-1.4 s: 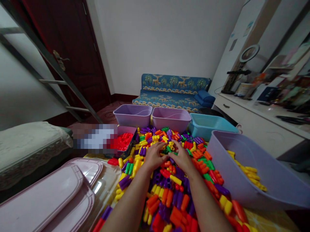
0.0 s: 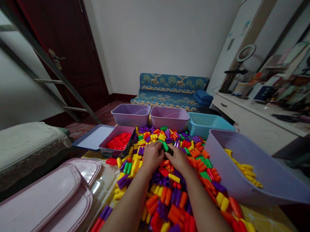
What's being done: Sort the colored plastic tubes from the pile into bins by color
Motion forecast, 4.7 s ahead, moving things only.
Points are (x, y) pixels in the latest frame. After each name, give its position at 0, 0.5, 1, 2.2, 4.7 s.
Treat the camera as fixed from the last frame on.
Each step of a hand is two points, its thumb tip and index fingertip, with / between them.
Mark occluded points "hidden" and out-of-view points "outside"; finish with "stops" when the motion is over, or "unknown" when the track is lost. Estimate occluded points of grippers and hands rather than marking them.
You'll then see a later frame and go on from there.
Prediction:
green plastic tube piece: (165, 146) (175, 140) (199, 122) hidden hidden
left hand: (162, 150)/(164, 145) (159, 147)/(161, 137) (161, 149)/(164, 144) (164, 149)/(165, 147) unknown
right hand: (166, 153)/(164, 146) (175, 141)/(175, 134) (191, 123)/(202, 118) (167, 152)/(167, 153) unknown

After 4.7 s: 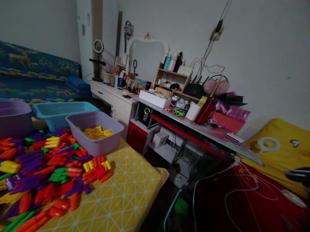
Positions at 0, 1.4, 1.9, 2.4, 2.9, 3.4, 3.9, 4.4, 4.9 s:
smartphone: hidden hidden hidden (138, 193) outside (78, 230) (73, 231) stops

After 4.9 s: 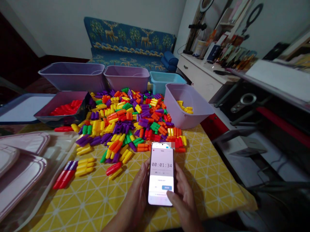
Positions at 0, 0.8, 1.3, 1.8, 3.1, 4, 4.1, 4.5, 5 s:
smartphone: (161, 174) (161, 175) (162, 175) (163, 175) (158, 173) (158, 172) (157, 173) (146, 170) (116, 153)
left hand: (148, 162)/(160, 157) (148, 163)/(160, 157) (148, 162)/(158, 155) (150, 165)/(157, 155) (145, 164)/(153, 155) (145, 165)/(152, 156) (145, 165)/(153, 157) (134, 160)/(142, 151) (95, 147)/(110, 139)
right hand: (168, 188)/(173, 163) (169, 181)/(173, 159) (165, 155)/(174, 138) (160, 152)/(174, 136) (168, 174)/(171, 150) (167, 174)/(170, 152) (167, 175)/(170, 152) (157, 179)/(158, 151) (117, 168)/(121, 143)

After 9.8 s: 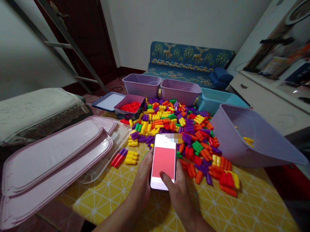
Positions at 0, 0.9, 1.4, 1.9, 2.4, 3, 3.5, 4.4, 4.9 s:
left hand: (152, 153)/(157, 147) (152, 153)/(158, 147) (152, 153)/(158, 148) (152, 152)/(159, 147) (153, 152)/(159, 146) (153, 152)/(159, 146) (153, 152)/(160, 147) (156, 155)/(164, 149) (156, 156)/(164, 150)
right hand: (164, 170)/(167, 155) (163, 170)/(168, 153) (163, 170)/(168, 154) (162, 170)/(168, 155) (164, 178)/(169, 155) (165, 180)/(168, 154) (167, 174)/(168, 153) (176, 165)/(178, 149) (176, 170)/(185, 149)

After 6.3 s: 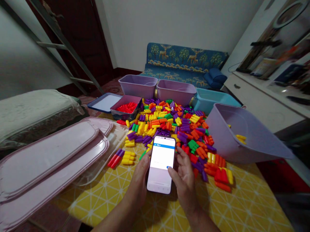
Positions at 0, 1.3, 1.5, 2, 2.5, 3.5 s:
right hand: (170, 166)/(178, 148) (161, 179)/(165, 156) (161, 176)/(165, 156) (166, 167)/(167, 156) (165, 169)/(166, 156) (162, 174)/(168, 155)

